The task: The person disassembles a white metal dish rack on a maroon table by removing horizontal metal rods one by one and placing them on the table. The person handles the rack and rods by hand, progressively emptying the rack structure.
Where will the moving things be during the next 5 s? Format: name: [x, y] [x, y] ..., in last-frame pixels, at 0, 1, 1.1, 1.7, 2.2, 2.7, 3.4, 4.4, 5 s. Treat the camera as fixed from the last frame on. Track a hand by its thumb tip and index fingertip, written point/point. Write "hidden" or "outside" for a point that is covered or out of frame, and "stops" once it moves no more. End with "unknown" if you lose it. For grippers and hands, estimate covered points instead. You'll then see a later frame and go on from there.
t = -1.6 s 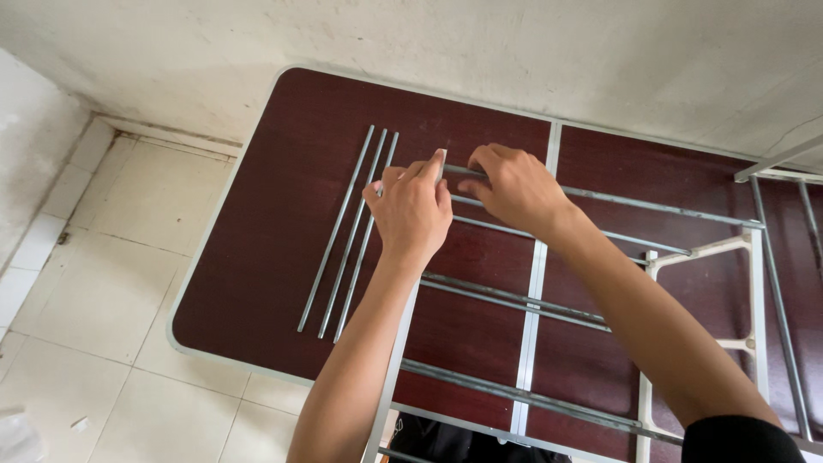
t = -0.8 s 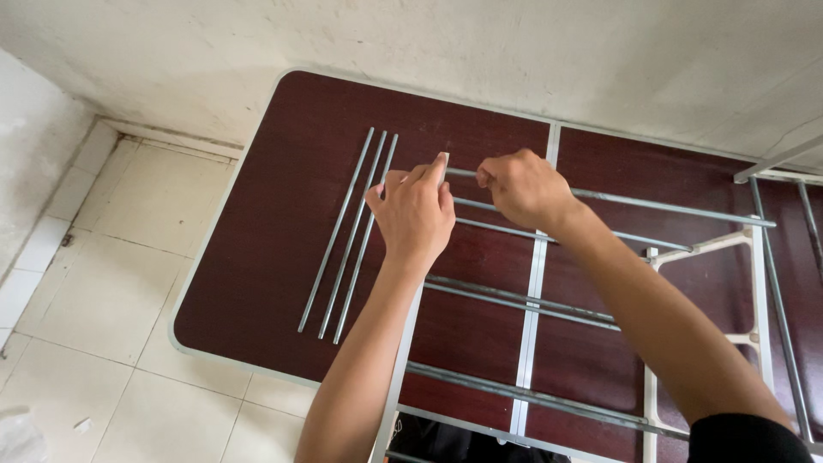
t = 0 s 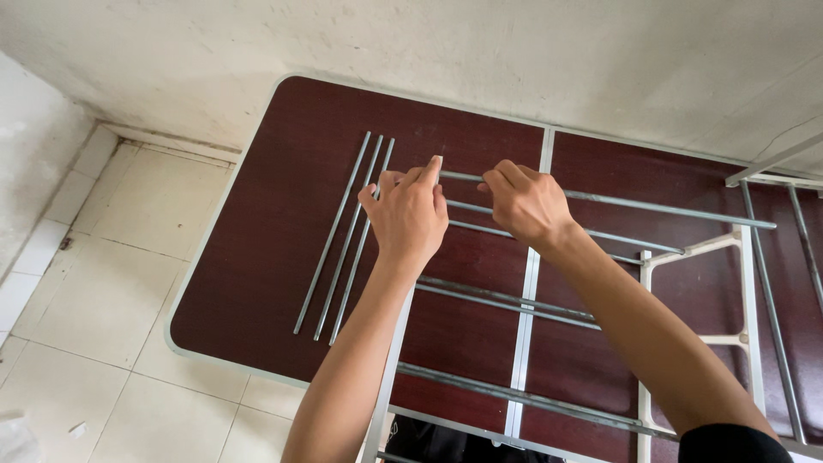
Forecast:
grey metal rod: [608, 201] [596, 199] [599, 198] [594, 206] [608, 192] [600, 203] [628, 186] [488, 133] [357, 187]
white dish rack with metal rods: [563, 323] [562, 325] [561, 324] [560, 327] [562, 324] [561, 323] [562, 328] [572, 369] [545, 335]
left hand: [437, 189]/[435, 161] [434, 189]/[434, 162] [435, 189]/[433, 162] [436, 188]/[436, 162] [435, 188]/[434, 162] [435, 187]/[433, 160] [436, 187]/[436, 161] [382, 221]/[377, 217] [325, 256]/[325, 257]
right hand: [482, 182]/[494, 183] [486, 185]/[497, 185] [488, 186]/[494, 182] [488, 193]/[498, 179] [490, 177]/[502, 181] [492, 185]/[501, 189] [540, 172]/[528, 176] [437, 206]/[428, 183] [385, 236]/[372, 207]

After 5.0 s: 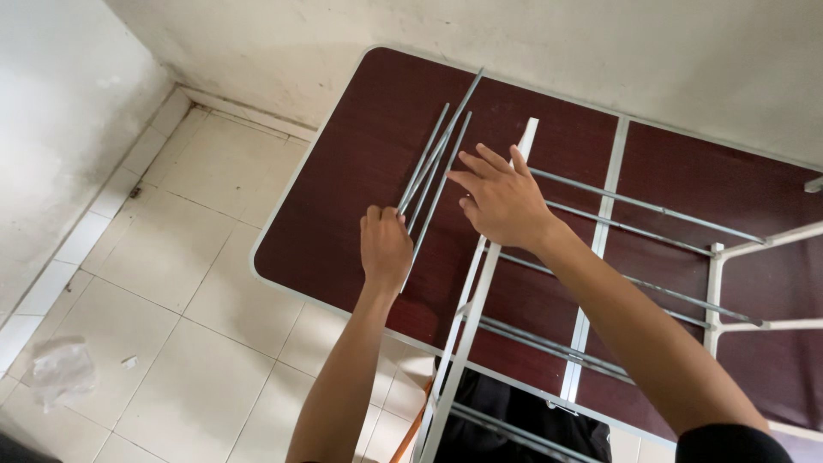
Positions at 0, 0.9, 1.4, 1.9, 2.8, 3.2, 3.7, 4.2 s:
grey metal rod: [433, 154] [418, 184] stops
white dish rack with metal rods: [617, 315] [611, 302] [615, 306] [635, 309] [628, 334] [604, 315] [599, 312] [607, 306]
left hand: [399, 216]/[398, 217] [400, 231]/[394, 225] [397, 232]/[393, 226] [443, 201]/[440, 197] [731, 227]/[729, 225] [725, 240]/[730, 224] [728, 239]/[722, 226] [738, 238]/[711, 232]
right hand: [464, 201]/[453, 173] [459, 205]/[452, 174] [461, 206]/[453, 175] [485, 174]/[481, 156] outside outside outside/[797, 241] outside/[792, 246]

